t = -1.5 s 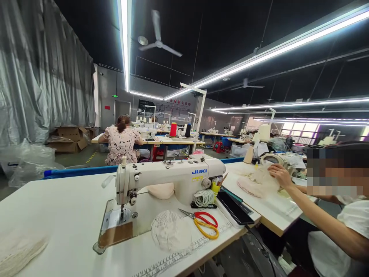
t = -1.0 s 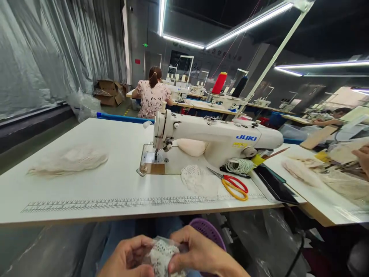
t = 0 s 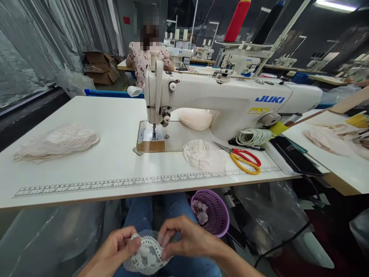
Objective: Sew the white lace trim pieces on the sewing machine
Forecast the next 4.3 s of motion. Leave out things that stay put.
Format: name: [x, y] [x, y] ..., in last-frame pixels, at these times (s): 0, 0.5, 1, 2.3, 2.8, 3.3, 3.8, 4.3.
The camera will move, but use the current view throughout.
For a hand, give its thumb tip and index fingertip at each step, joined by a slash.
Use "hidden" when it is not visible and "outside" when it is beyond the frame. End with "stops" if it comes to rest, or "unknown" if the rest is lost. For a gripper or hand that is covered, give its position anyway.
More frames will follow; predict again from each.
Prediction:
white lace piece with sheer backing: [146, 253] [147, 258] [148, 252] [150, 249] [146, 254] [148, 254] [156, 249] [157, 249]
left hand: [141, 237]/[135, 254] [149, 242]/[143, 258] unknown
right hand: [163, 269]/[160, 249] [167, 273]/[163, 258] [172, 267]/[162, 256] [167, 269]/[163, 260] [168, 271]/[161, 262] [172, 272]/[166, 264] [170, 270]/[163, 246] [165, 260]/[166, 248]

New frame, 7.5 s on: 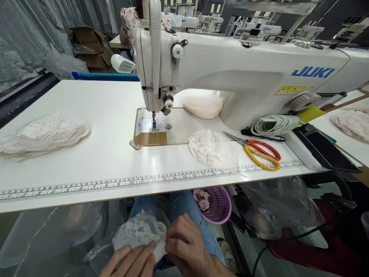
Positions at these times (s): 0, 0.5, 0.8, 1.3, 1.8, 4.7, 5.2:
white lace piece with sheer backing: [141, 235] [152, 244] [155, 239] [158, 249] [132, 241] [139, 120] [139, 121]
right hand: [170, 243]/[167, 251] [177, 247]/[168, 250] [176, 244]/[167, 243] [166, 239]/[166, 238] [145, 234]/[150, 232] [160, 132]/[159, 133] [163, 132]/[161, 136]

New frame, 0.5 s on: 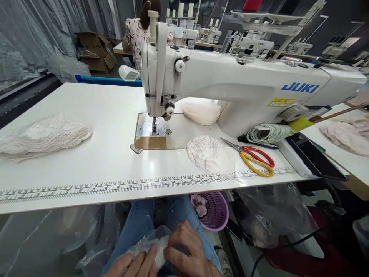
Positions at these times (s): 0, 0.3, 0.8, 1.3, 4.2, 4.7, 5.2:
white lace piece with sheer backing: [150, 248] [153, 243] [155, 254] [130, 244] [140, 124] [140, 125] [137, 124]
white lace piece: [210, 155] [210, 155] [210, 155] [210, 155] [210, 155] [210, 155] [213, 164]
right hand: [174, 251]/[165, 254] [174, 248]/[165, 247] [163, 244]/[163, 243] [144, 237]/[148, 235] [161, 136]/[159, 137] [163, 136]/[161, 141] [199, 122]/[194, 128]

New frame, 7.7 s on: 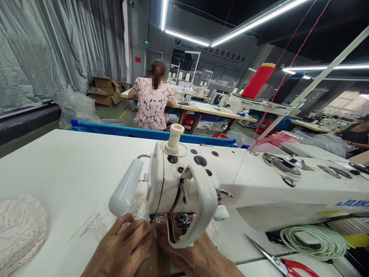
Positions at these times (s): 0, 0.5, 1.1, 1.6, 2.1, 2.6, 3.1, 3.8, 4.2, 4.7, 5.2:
left hand: [151, 240]/[157, 236] [152, 241]/[156, 239] [151, 241]/[154, 243] [151, 240]/[154, 240] [149, 241]/[150, 244] [151, 244]/[157, 235] unknown
right hand: [163, 245]/[163, 245] [164, 243]/[161, 242] [163, 245]/[159, 243] [160, 247]/[159, 241] [153, 262]/[155, 245] [155, 259]/[154, 244] [167, 243]/[165, 241] [166, 237]/[161, 231] [163, 237]/[158, 234] [162, 239]/[159, 233] [160, 238]/[160, 232]

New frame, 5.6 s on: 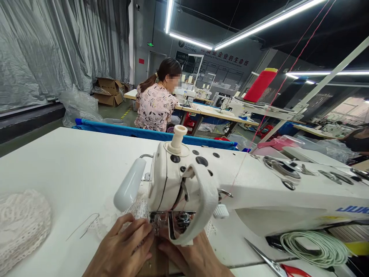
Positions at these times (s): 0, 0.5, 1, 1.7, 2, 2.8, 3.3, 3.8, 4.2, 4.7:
white lace piece with sheer backing: [130, 215] [131, 214] [131, 212] [122, 208] outside [166, 255] [165, 251] [161, 244] stops
white lace piece: [208, 231] [207, 230] [205, 225] [220, 220] [217, 234] stops
left hand: [153, 240]/[158, 235] [152, 241]/[157, 233] [152, 235]/[154, 236] [132, 224]/[147, 211] outside/[151, 241] [141, 250]/[150, 248] [142, 247]/[152, 236] [145, 250]/[155, 248] [144, 255]/[154, 247] [152, 256]/[159, 243]
right hand: [164, 242]/[160, 232] [152, 257]/[153, 241] [153, 253]/[151, 238] [186, 225]/[189, 230] outside/[165, 265] [166, 234]/[161, 232] [162, 238]/[159, 229] [161, 262]/[161, 271] outside outside/[162, 257]

